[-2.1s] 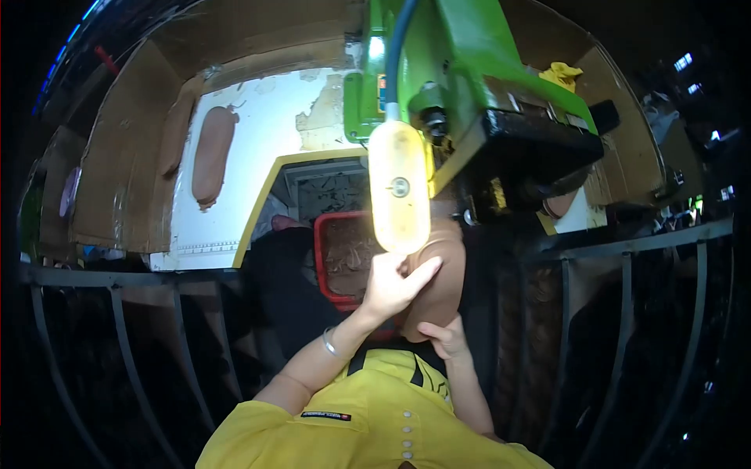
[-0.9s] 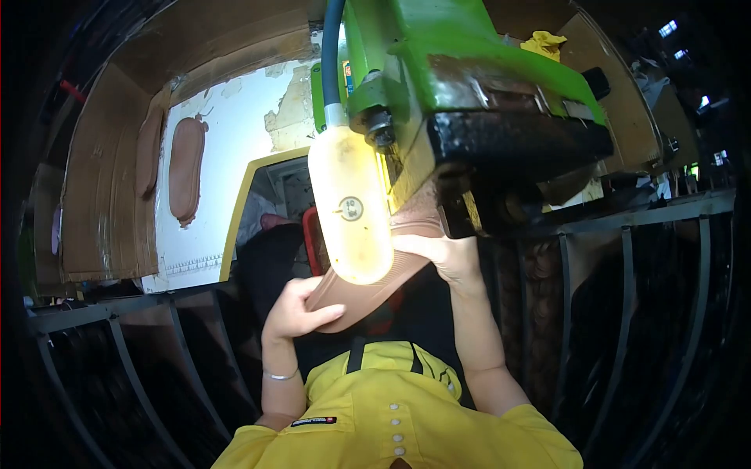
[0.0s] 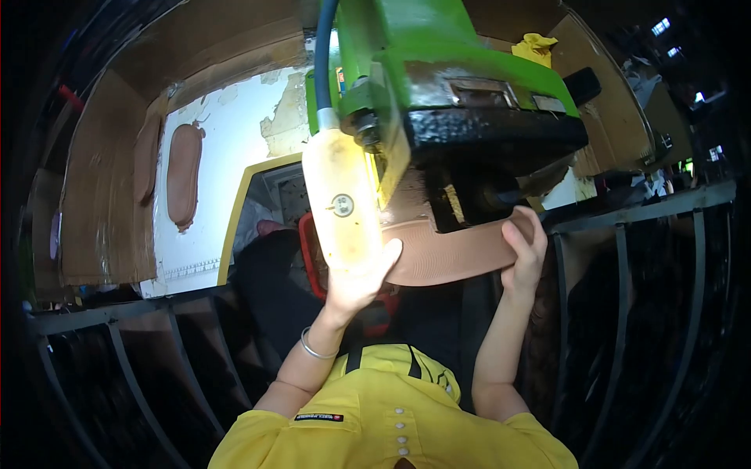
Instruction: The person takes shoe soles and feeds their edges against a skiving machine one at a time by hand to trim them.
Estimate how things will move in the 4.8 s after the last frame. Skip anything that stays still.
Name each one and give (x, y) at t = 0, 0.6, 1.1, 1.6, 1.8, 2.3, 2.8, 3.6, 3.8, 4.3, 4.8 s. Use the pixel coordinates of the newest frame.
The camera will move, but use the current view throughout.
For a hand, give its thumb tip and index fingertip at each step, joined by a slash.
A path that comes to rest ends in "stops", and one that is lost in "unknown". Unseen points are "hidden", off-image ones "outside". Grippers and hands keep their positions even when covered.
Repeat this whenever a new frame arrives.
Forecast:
brown shoe sole: (452, 254) (326, 263) (398, 282) (555, 155) stops
brown shoe sole: (183, 174) (183, 174) (183, 174) (195, 168) (250, 255) (429, 275) (439, 277) (337, 279) (365, 289) (417, 285) (423, 257)
left hand: (391, 247)/(385, 233) (272, 259)/(263, 252) (372, 312)/(366, 292) (207, 200)/(187, 189) (265, 273)/(237, 240) (427, 250)/(419, 230) (397, 251)/(387, 231) (291, 295)/(286, 277) (351, 319)/(353, 291) (387, 252)/(389, 241) (366, 260)/(360, 235)
right hand: (506, 226)/(512, 210) (390, 244)/(399, 212) (411, 243)/(429, 218) (542, 181)/(560, 184) (480, 222)/(490, 210) (430, 316)/(433, 293) (475, 297)/(483, 281) (389, 235)/(401, 200) (376, 241)/(388, 204) (425, 336)/(423, 315) (492, 241)/(490, 221)

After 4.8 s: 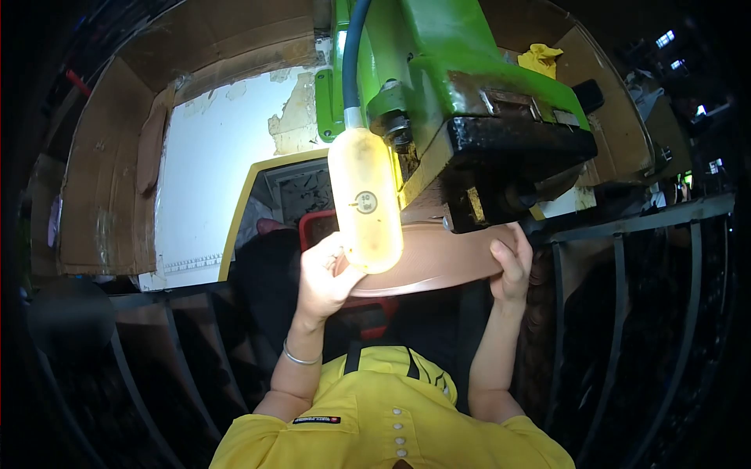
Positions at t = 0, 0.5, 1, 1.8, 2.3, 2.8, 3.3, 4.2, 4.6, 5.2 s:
brown shoe sole: (428, 259) (361, 277) (464, 264) (550, 131) hidden hidden hidden hidden hidden hidden
brown shoe sole: (151, 148) (151, 148) (151, 148) (290, 253) (410, 295) (420, 283) (435, 245) (448, 266) (454, 264) (379, 249)
left hand: (373, 260)/(369, 235) (316, 302)/(306, 296) (305, 257)/(296, 232) (277, 276)/(262, 252) (396, 298)/(382, 267) (406, 250)/(398, 231) (389, 247)/(383, 231) (388, 251)/(386, 240) (417, 247)/(408, 230) (319, 246)/(317, 227)
right hand: (496, 246)/(494, 226) (403, 245)/(418, 205) (501, 230)/(517, 215) (433, 237)/(427, 227) (427, 323)/(438, 300) (424, 330)/(424, 295) (499, 230)/(505, 215) (495, 265)/(501, 256) (492, 271)/(499, 262) (468, 224)/(469, 201)

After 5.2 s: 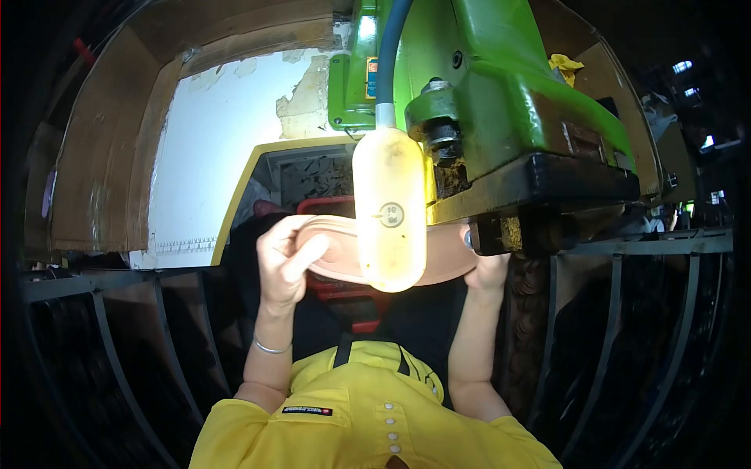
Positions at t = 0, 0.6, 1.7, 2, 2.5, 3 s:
brown shoe sole: (385, 251) (381, 288) (454, 258) (434, 264) (354, 260) (385, 275)
left hand: (323, 243)/(322, 223) (382, 287)/(381, 259) (404, 265)/(401, 232) (378, 270)/(369, 241) (288, 263)/(287, 246) (371, 270)/(365, 251)
right hand: (477, 233)/(480, 209) (397, 244)/(415, 213) (524, 258)/(528, 245) (510, 252)/(514, 240) (408, 250)/(422, 221) (434, 247)/(452, 235)

